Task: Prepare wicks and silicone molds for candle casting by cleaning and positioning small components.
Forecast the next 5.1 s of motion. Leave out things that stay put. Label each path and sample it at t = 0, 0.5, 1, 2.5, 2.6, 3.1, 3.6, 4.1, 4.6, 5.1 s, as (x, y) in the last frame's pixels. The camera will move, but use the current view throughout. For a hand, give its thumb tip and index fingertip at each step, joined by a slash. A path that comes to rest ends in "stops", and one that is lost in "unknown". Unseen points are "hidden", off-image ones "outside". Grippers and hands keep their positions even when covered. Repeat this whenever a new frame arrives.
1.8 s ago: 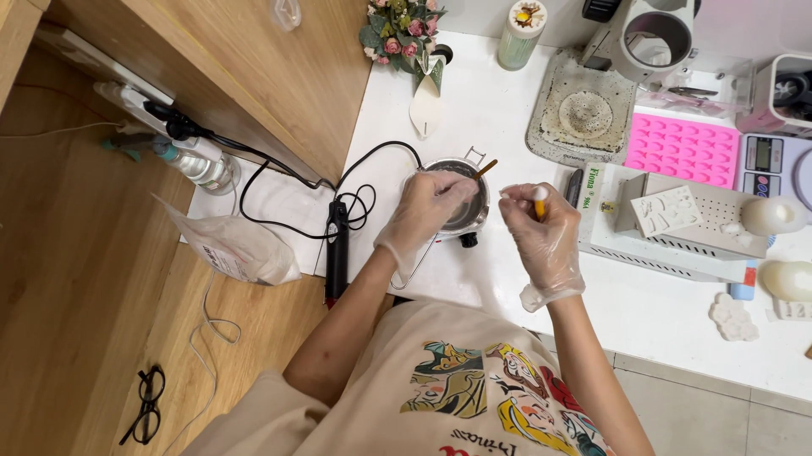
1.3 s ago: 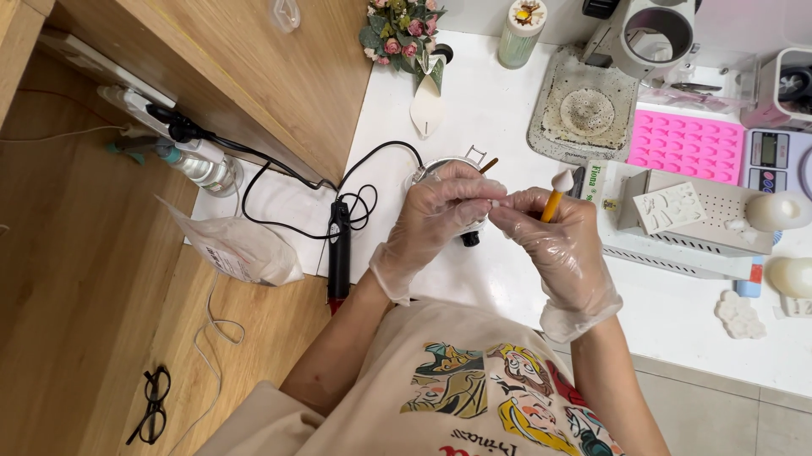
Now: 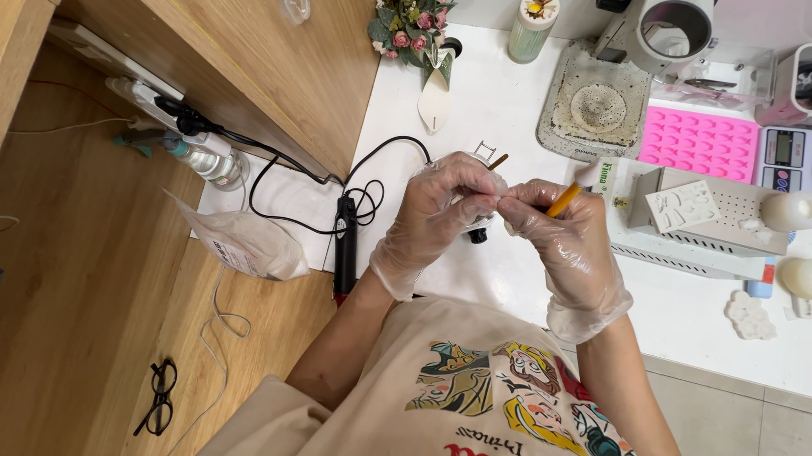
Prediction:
yellow-handled craft knife: (565, 199) (560, 195) (631, 225) (739, 299) (713, 275) (722, 253) (630, 245) (643, 238) (753, 236) outside
white rectangular silicone mold: (683, 206) (683, 206) (683, 206) (663, 215) (651, 216) (622, 237) (543, 238) (537, 238) (570, 213) (666, 210)
small white wax piece: (496, 198) (490, 195) (572, 177) hidden hidden hidden hidden hidden hidden hidden
small white wax piece: hidden hidden hidden hidden hidden hidden hidden hidden (645, 200) outside
left hand: (493, 203)/(492, 195) (491, 206)/(489, 187) (556, 189)/(563, 182) (653, 223)/(632, 205) (643, 222)/(630, 203) (617, 229)/(624, 211) (549, 211)/(556, 200) (544, 217)/(548, 202) (566, 194)/(572, 184) (678, 205)/(679, 182)
right hand: (503, 207)/(499, 209) (504, 209)/(497, 209) (584, 227)/(566, 222) (704, 294)/(688, 284) (684, 266)/(663, 264) (665, 236)/(659, 227) (566, 218)/(579, 196) (570, 206)/(575, 192) (668, 208)/(645, 208) outside

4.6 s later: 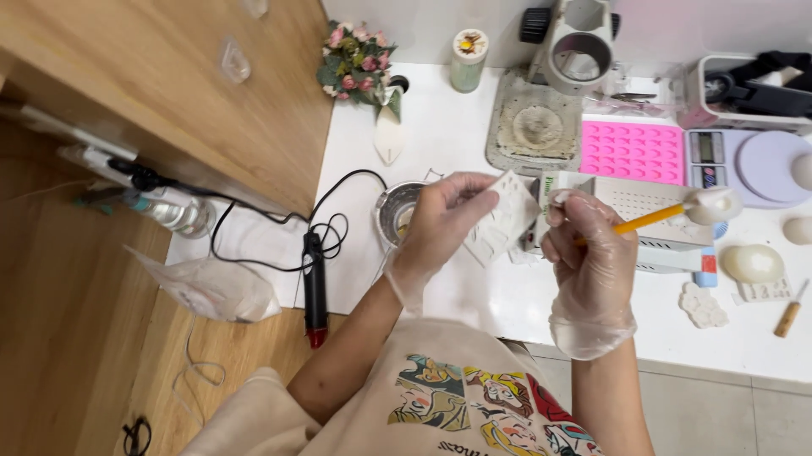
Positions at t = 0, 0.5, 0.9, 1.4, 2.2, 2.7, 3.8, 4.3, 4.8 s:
yellow-handled craft knife: (647, 219) outside (756, 272) (623, 210) (595, 198) (561, 245) (650, 224) outside outside
white rectangular silicone mold: (502, 217) (606, 204) (619, 203) stops
small white wax piece: (558, 198) (711, 244) (663, 214) (528, 207) (503, 209) (489, 189) (549, 225) (766, 336) (789, 319)
left hand: (495, 200)/(502, 190) (615, 198)/(613, 177) (619, 192)/(629, 185) (521, 220)/(517, 202) (490, 216)/(493, 207) (483, 206)/(481, 191) (528, 224)/(528, 215) (670, 205)/(670, 202) (667, 201)/(673, 204)
right hand: (576, 203)/(560, 204) (732, 251)/(719, 252) (679, 219)/(670, 224) (540, 209)/(535, 214) (512, 212)/(510, 217) (495, 200)/(498, 198) (572, 222)/(561, 229) (788, 345)/(769, 336) (806, 329)/(800, 324)

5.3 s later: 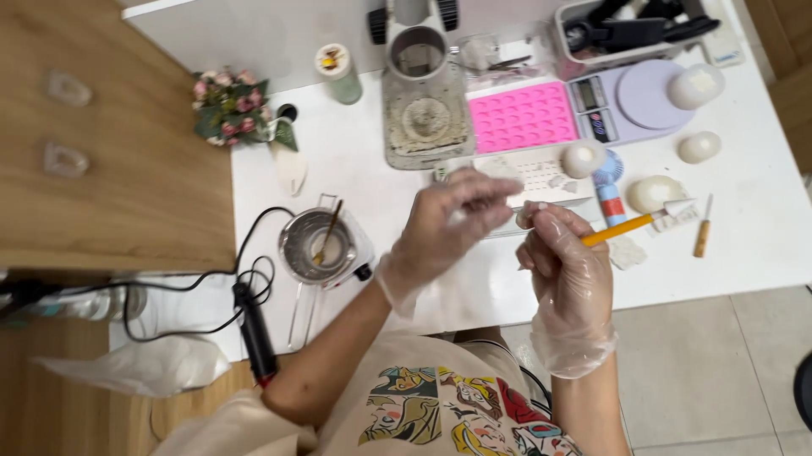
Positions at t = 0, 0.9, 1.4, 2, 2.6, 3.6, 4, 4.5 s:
yellow-handled craft knife: (622, 228) (356, 226) (349, 223) (348, 227) (350, 222) (350, 218) (346, 225) (348, 235)
small white wax piece: (528, 213) (317, 248) (320, 252) (320, 250) (315, 246) stops
left hand: (505, 217)/(516, 189) (312, 252)/(314, 250) (318, 260)/(318, 253) (309, 257)/(322, 256) (304, 251)/(319, 253) (314, 247)/(324, 248) (309, 250)/(322, 257) (310, 244)/(323, 246)
right hand: (547, 218)/(535, 212) (330, 245)/(327, 254) (327, 250)/(325, 258) (327, 250)/(327, 251) (326, 246)/(323, 246) (324, 248)/(322, 248) (316, 252)/(315, 246) (316, 249)/(322, 247)

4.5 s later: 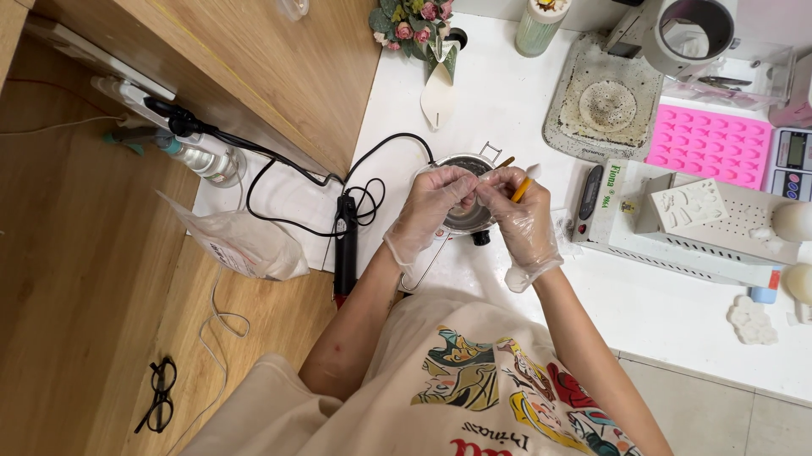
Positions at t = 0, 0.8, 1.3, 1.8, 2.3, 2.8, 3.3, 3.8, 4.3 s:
yellow-handled craft knife: (521, 189) (521, 191) (526, 187) (537, 179) (541, 181) (528, 173) (548, 187) (473, 183) (534, 159)
small white wax piece: (477, 181) (477, 180) (481, 181) (486, 180) (484, 181) (477, 183) (505, 194) hidden hidden
left hand: (470, 180)/(478, 188) (469, 177)/(476, 188) (474, 184)/(478, 189) (481, 186)/(484, 174) (478, 180)/(481, 178) (467, 182)/(477, 189) (460, 176)/(462, 175) (447, 176)/(449, 176) (464, 169)/(463, 170)
right hand: (479, 188)/(485, 188) (480, 186)/(477, 180) (487, 183)/(481, 185) (496, 177)/(484, 188) (495, 184)/(484, 189) (481, 183)/(485, 197) (514, 197)/(503, 198) (471, 193)/(460, 175) (515, 176)/(501, 173)

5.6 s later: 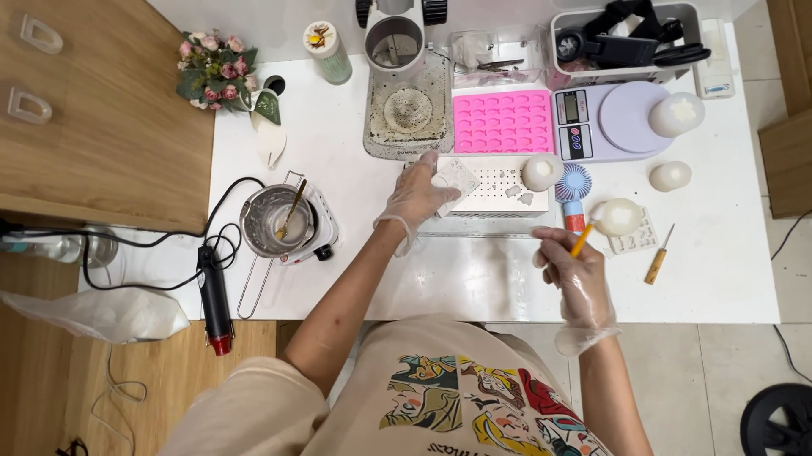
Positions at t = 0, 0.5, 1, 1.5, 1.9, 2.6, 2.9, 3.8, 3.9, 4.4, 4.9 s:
yellow-handled craft knife: (581, 239) (436, 213) (390, 235) (508, 290) (472, 267) (326, 213) (312, 207) (298, 193) (306, 194) (309, 201) (313, 194)
white rectangular silicone mold: (453, 184) (399, 223) (316, 253) (459, 182) (431, 194) stops
small white wax piece: hidden hidden (344, 221) (442, 253) (410, 237) (270, 229) (271, 228) (264, 227) (266, 223) (251, 223) (252, 224)
left hand: (460, 195)/(438, 156) (405, 220)/(416, 205) (322, 250)/(337, 234) (461, 181)/(455, 154) (399, 205)/(423, 200) (255, 222)/(273, 220) (255, 226)/(269, 221) (244, 224)/(259, 222) (243, 220)/(259, 220) stops
right hand: (546, 242)/(535, 237) (410, 222)/(409, 193) (346, 232)/(346, 221) (446, 267)/(447, 265) (412, 252)/(416, 250) (299, 204)/(285, 216) (278, 232)/(285, 234) (272, 225)/(279, 229) (283, 223)/(291, 226) (305, 220)/(320, 220) (307, 221)/(307, 218)

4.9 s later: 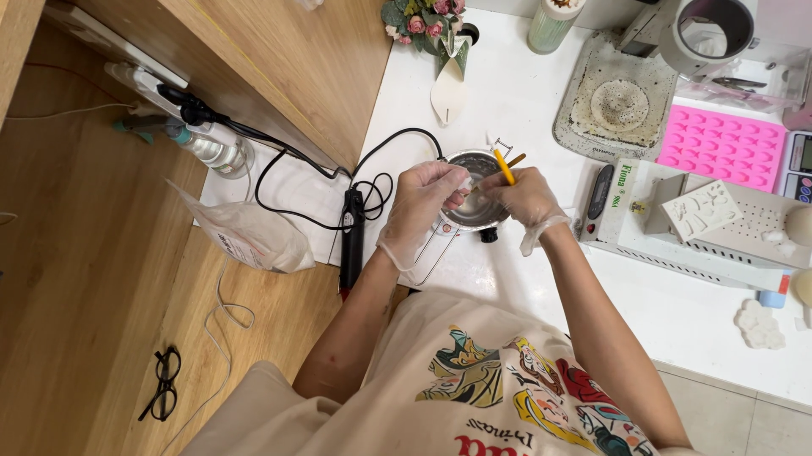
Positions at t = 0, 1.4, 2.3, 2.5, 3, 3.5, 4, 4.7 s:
yellow-handled craft knife: (504, 166) (535, 191) (563, 210) (567, 212) (568, 213) (574, 214) stops
small white wax piece: (466, 182) (486, 183) (512, 181) (515, 183) (519, 183) (521, 179) (519, 187) (520, 190)
left hand: (460, 173)/(467, 179) (482, 173)/(486, 179) (503, 171)/(512, 181) (504, 174)/(515, 182) (513, 175)/(522, 183) (507, 175)/(521, 184) (507, 179)/(522, 177) (513, 181)/(522, 180)
right hand: (487, 193)/(483, 189) (489, 198)/(493, 192) (514, 190)/(522, 189) (518, 194)/(525, 194) (519, 193)/(530, 194) (524, 195)/(533, 194) (524, 199)/(534, 196) (524, 201)/(532, 197)

